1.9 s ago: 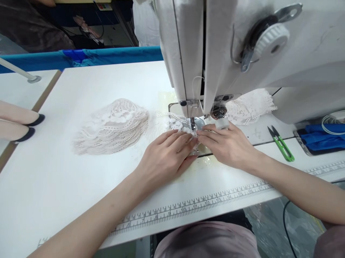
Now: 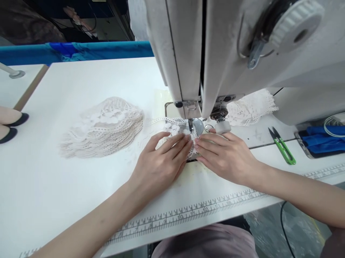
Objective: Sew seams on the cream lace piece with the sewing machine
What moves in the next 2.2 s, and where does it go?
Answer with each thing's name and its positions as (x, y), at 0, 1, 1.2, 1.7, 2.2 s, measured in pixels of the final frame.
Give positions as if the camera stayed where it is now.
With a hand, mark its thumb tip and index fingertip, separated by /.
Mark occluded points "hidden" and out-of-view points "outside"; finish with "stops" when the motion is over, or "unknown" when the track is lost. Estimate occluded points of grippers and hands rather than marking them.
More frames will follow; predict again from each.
cream lace piece: (181, 132) (180, 128) (179, 127) (178, 127) (177, 122)
left hand: (186, 154)/(195, 143) (186, 151)/(196, 143) (186, 148)/(196, 140) (187, 151)/(194, 144) (187, 145)/(193, 137)
right hand: (198, 153)/(195, 147) (198, 146)/(196, 140) (197, 145)/(195, 136) (209, 137)/(196, 137) (208, 135)/(195, 132)

